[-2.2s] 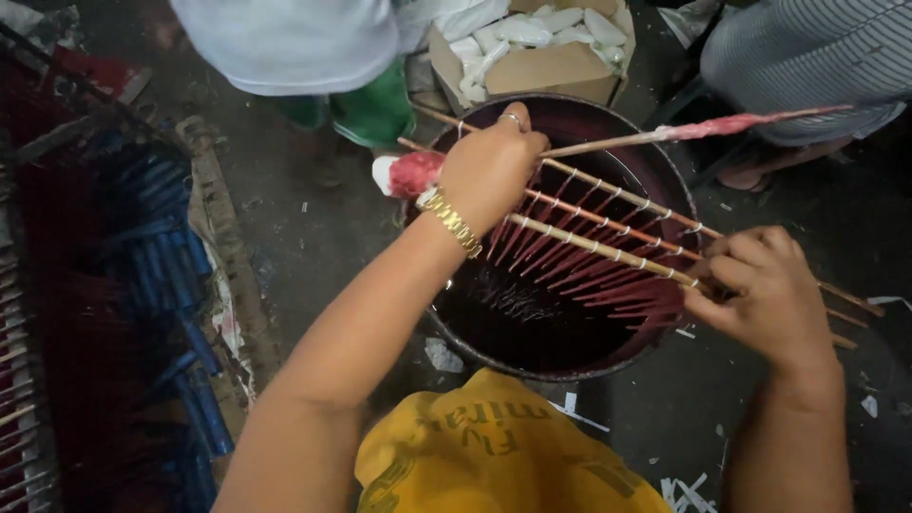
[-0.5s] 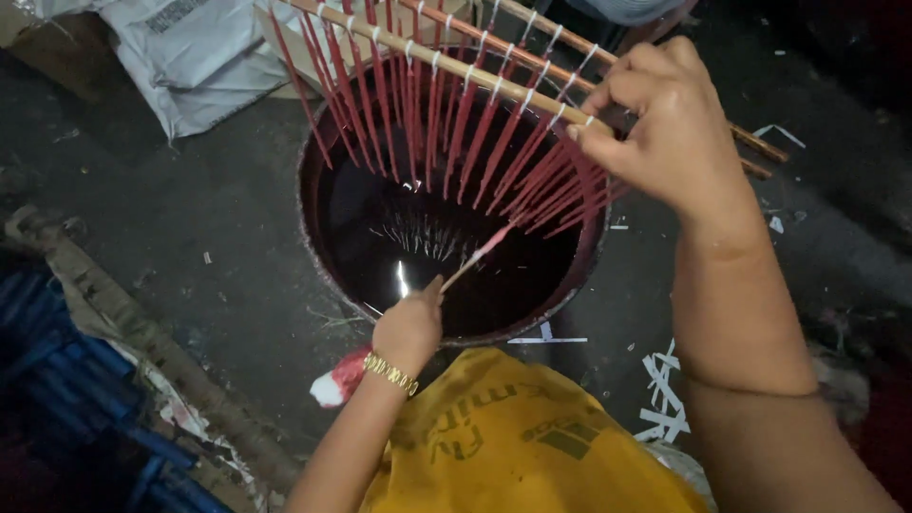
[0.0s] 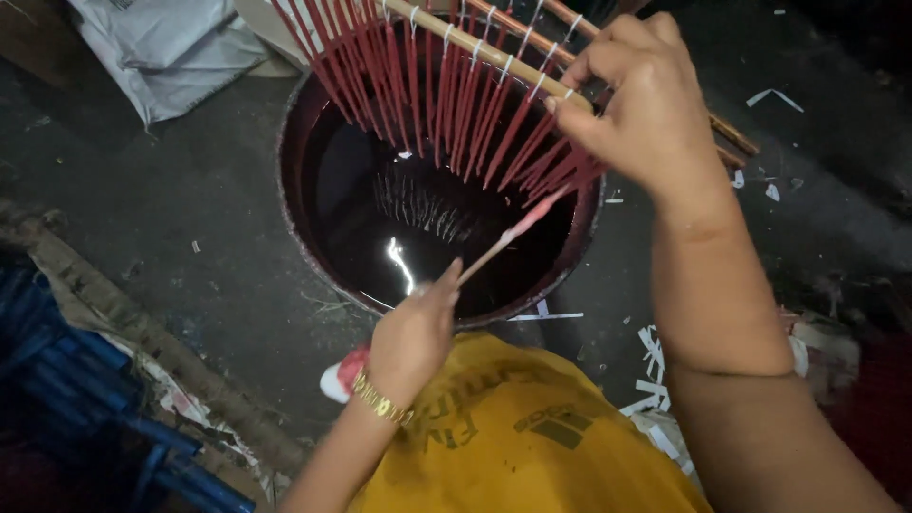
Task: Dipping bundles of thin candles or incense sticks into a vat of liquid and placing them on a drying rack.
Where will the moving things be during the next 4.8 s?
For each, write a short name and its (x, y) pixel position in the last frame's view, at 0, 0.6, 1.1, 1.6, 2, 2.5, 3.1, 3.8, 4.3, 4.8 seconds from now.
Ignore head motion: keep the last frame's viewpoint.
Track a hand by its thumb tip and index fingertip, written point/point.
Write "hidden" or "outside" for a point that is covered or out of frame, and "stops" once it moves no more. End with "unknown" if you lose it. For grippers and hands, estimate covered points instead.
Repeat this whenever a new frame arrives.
bundle of three wooden rods with hanging red candles: (477, 64) (432, 142) (437, 150) (433, 159) (451, 153) (480, 89) (498, 58) (467, 89) (425, 166) (432, 172)
wooden stick with red and white wax-coated handle: (456, 284) (378, 350) (348, 381) (339, 409) (318, 403) (329, 351) (373, 308) (277, 366) (284, 452) (299, 490)
left hand: (452, 299)/(457, 260) (376, 361)/(380, 347) (348, 403)/(342, 375) (340, 426)/(334, 397) (316, 423)/(316, 402) (327, 372)/(329, 350) (373, 331)/(374, 301) (283, 375)/(277, 363) (290, 466)/(292, 463) (304, 505)/(306, 502)
right hand: (562, 104)/(576, 85) (504, 197)/(512, 188) (497, 205)/(502, 201) (487, 208)/(493, 203) (511, 192)/(509, 189) (557, 128)/(561, 118) (571, 95)/(579, 77) (559, 133)/(569, 123) (499, 211)/(502, 207) (490, 213)/(495, 208)

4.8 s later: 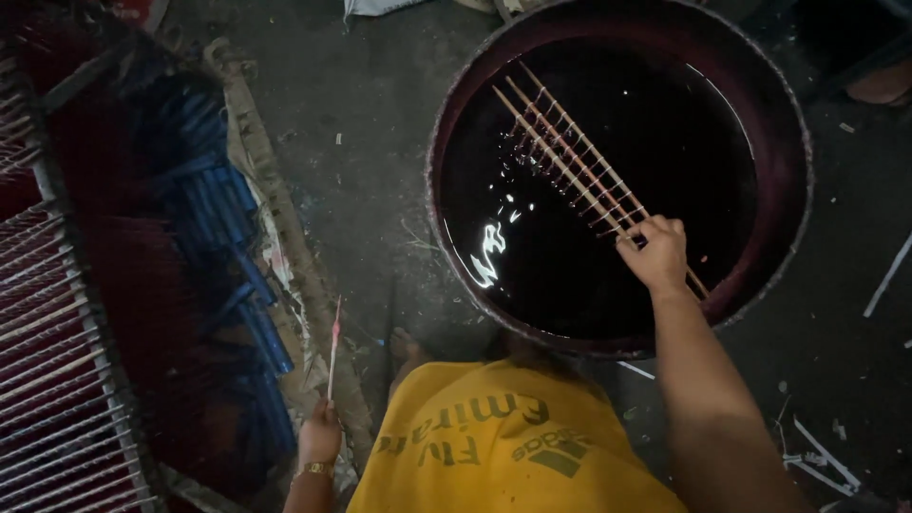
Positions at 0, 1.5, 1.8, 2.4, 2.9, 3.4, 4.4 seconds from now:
bundle of three wooden rods with hanging red candles: (581, 171) (723, 122) (820, 55) (741, 67) (650, 144) (623, 167) (583, 162)
wooden stick with red and white wax-coated handle: (331, 388) (341, 360) (346, 356) (343, 251) (360, 64) (330, 28) (290, 236)
left hand: (329, 402)/(331, 399) (343, 368)/(343, 366) (348, 356)/(348, 354) (354, 263)/(365, 249) (389, 44)/(432, 58) (415, 48)/(431, 35) (317, 267)/(327, 233)
right hand: (619, 239)/(627, 236) (807, 190)/(823, 179) outside (899, 169)/outside (814, 246)/(829, 236) (758, 267)/(793, 253) (630, 240)/(648, 244)

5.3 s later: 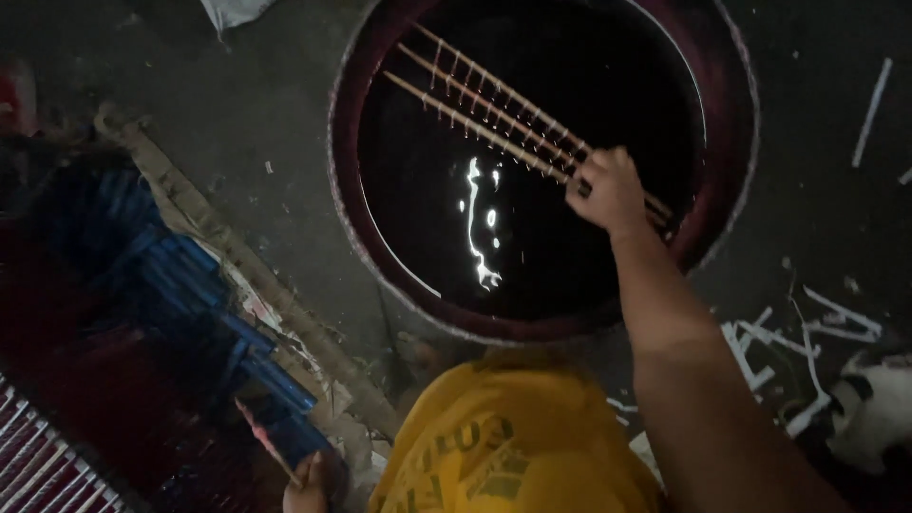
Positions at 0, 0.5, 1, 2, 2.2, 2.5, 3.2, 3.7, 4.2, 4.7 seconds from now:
bundle of three wooden rods with hanging red candles: (513, 125) (575, 77) (622, 46) (631, 25) (606, 18) outside outside outside (91, 56) outside
wooden stick with red and white wax-coated handle: (292, 475) (326, 453) (353, 436) (543, 307) (558, 311) (537, 311) (462, 286) (409, 325) (302, 434) outside
right hand: (570, 183)/(579, 181) (670, 144)/(696, 133) (740, 104)/(753, 90) (829, 72)/(847, 54) (828, 62)/(850, 43) (757, 23)/outside outside outside (272, 4)/outside outside

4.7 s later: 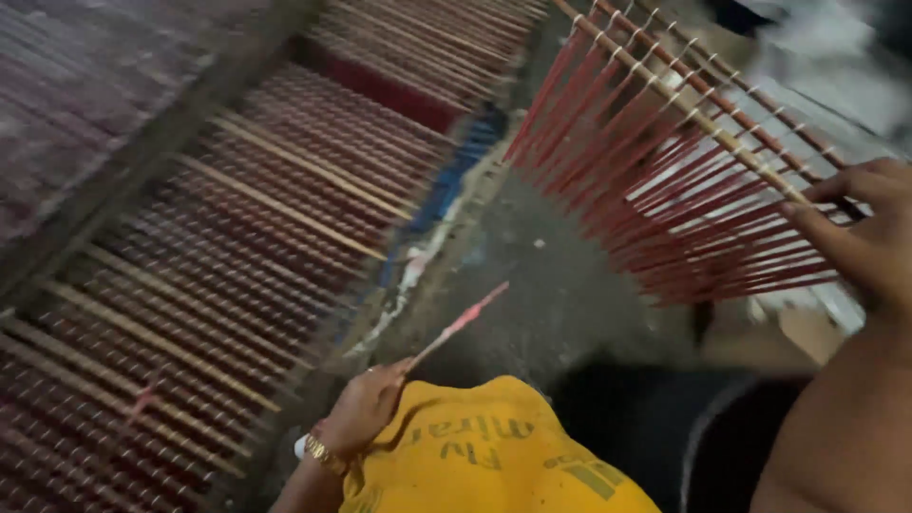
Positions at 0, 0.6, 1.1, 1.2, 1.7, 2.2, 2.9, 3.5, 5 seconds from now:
bundle of three wooden rods with hanging red candles: (691, 150) outside (363, 23) (356, 38) (365, 83) (370, 99) (383, 102) hidden hidden
wooden stick with red and white wax-coated handle: (409, 366) (284, 328) (306, 280) (306, 276) (320, 290) (324, 284) (326, 254) (436, 348) outside
left hand: (398, 382)/(417, 364) (290, 346)/(287, 327) (308, 295)/(303, 280) (309, 288)/(305, 277) (323, 298)/(314, 292) (329, 290)/(319, 286) (325, 263)/(336, 262) (426, 357)/(444, 345) outside
right hand: (785, 207)/(807, 200) outside (409, 39)/(422, 29) (409, 67)/(419, 58) (410, 121)/(418, 116) (409, 135)/(416, 136) (434, 137)/(438, 136) (492, 371)/(489, 364) outside

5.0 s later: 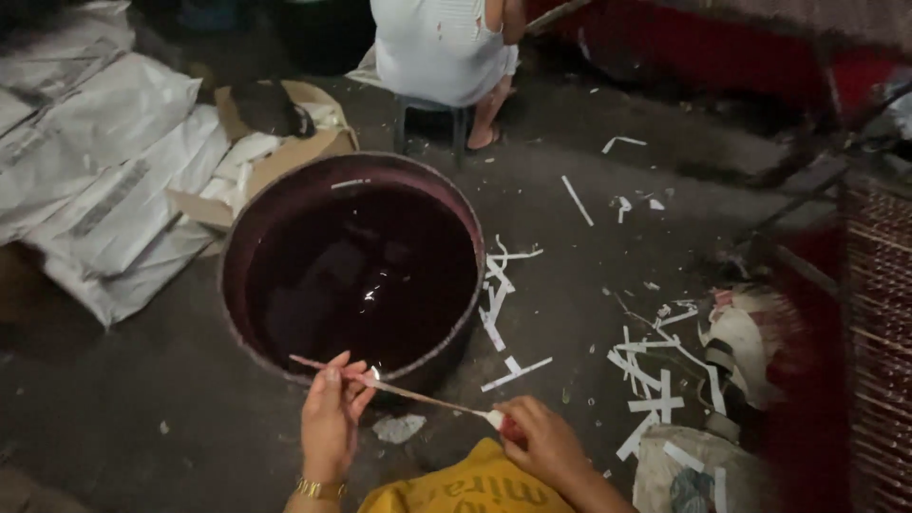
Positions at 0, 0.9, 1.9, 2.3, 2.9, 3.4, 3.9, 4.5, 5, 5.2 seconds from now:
wooden stick with red and white wax-coated handle: (413, 396) (370, 337) (406, 354) (404, 351) (410, 346) (408, 348) (409, 344) stops
left hand: (330, 373)/(345, 357) (289, 306)/(300, 300) (331, 326)/(340, 323) (334, 318)/(344, 322) (336, 320)/(346, 321) (331, 320)/(343, 321) (328, 309)/(334, 313) (327, 298)/(338, 293) stops
right hand: (503, 443)/(493, 409) (444, 377)/(435, 349) (471, 389)/(455, 359) (471, 391)/(455, 359) (482, 376)/(460, 356) (483, 382)/(457, 360) (483, 383)/(461, 363) (481, 391)/(465, 361) (480, 385)/(464, 357) (483, 391)/(466, 356)

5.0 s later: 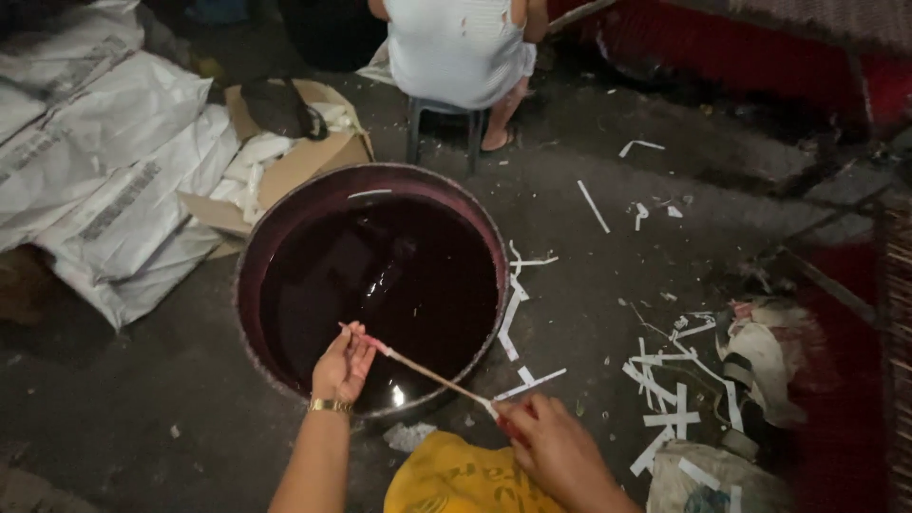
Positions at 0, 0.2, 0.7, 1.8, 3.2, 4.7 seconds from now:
left hand: (346, 328)/(355, 324) (345, 331)/(355, 325) (337, 341)/(345, 333) (334, 327)/(347, 325) (328, 316)/(341, 314) (326, 321)/(345, 310)
right hand: (511, 440)/(494, 408) (514, 446)/(495, 406) (510, 454)/(490, 410) (513, 446)/(515, 413) (512, 440)/(518, 397) (521, 432)/(511, 428)

